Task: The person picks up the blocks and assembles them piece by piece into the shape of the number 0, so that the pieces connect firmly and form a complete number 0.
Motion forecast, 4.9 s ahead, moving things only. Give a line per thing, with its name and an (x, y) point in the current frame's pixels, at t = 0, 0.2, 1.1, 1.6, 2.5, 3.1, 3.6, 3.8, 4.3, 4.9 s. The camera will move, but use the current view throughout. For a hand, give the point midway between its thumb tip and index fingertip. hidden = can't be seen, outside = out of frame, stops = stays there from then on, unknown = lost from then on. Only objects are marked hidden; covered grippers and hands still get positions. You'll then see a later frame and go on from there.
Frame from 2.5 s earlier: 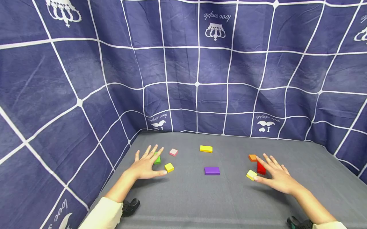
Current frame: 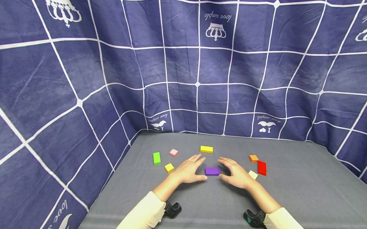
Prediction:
purple rectangular block: (212, 171) (212, 171) (212, 171) (212, 172) (210, 186) (209, 197) (209, 200) stops
left hand: (205, 170) (205, 170) (207, 174) (206, 176) (203, 191) (201, 202) (202, 206) stops
right hand: (217, 170) (215, 171) (215, 175) (214, 176) (213, 191) (211, 202) (212, 206) (212, 206) (212, 207) (223, 194)

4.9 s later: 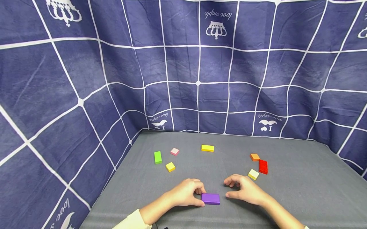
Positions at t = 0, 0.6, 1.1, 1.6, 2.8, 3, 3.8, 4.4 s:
pale yellow square block: (253, 174) (253, 174) (254, 174) (253, 174) (250, 174) (246, 175) (232, 182) (225, 188)
right hand: (224, 193) (244, 178) (252, 176) (254, 178) (250, 178) (246, 179) (232, 186) (225, 193)

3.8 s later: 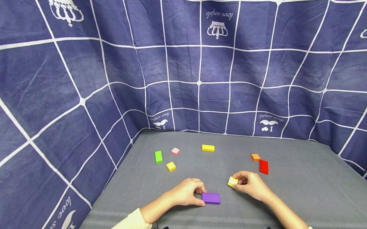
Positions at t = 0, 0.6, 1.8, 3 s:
pale yellow square block: (233, 182) (226, 188) (224, 192) (223, 192)
right hand: (233, 186) (225, 192) (222, 198) (217, 198)

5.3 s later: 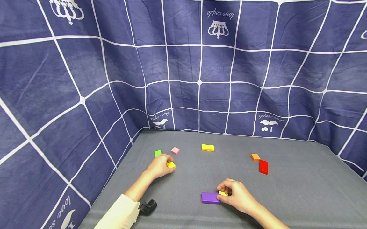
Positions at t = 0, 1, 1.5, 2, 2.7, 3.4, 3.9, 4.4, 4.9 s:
yellow square block: (171, 165) (182, 171) (189, 181) (195, 186) (197, 189) (197, 190) stops
left hand: (170, 168) (180, 175) (188, 185) (194, 190) (196, 194) (196, 195) (202, 194) (203, 199) (204, 199)

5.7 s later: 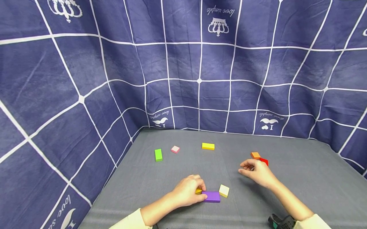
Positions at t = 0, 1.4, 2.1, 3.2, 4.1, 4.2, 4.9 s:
red rectangular block: (264, 162) (264, 165) (264, 165) (249, 167) (233, 172) (232, 172) (224, 175)
right hand: (239, 171) (263, 167) (263, 168) (248, 169) (232, 174) (230, 174) (222, 178)

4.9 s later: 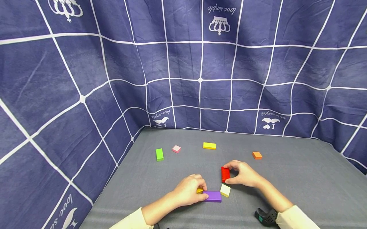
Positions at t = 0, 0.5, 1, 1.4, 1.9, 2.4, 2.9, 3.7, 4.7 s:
left hand: (205, 198) (205, 198) (205, 197) (205, 198) (205, 198) (205, 198) (205, 198) (205, 198) (188, 175)
right hand: (224, 177) (222, 179) (223, 179) (223, 179) (223, 179) (224, 180) (223, 185) stops

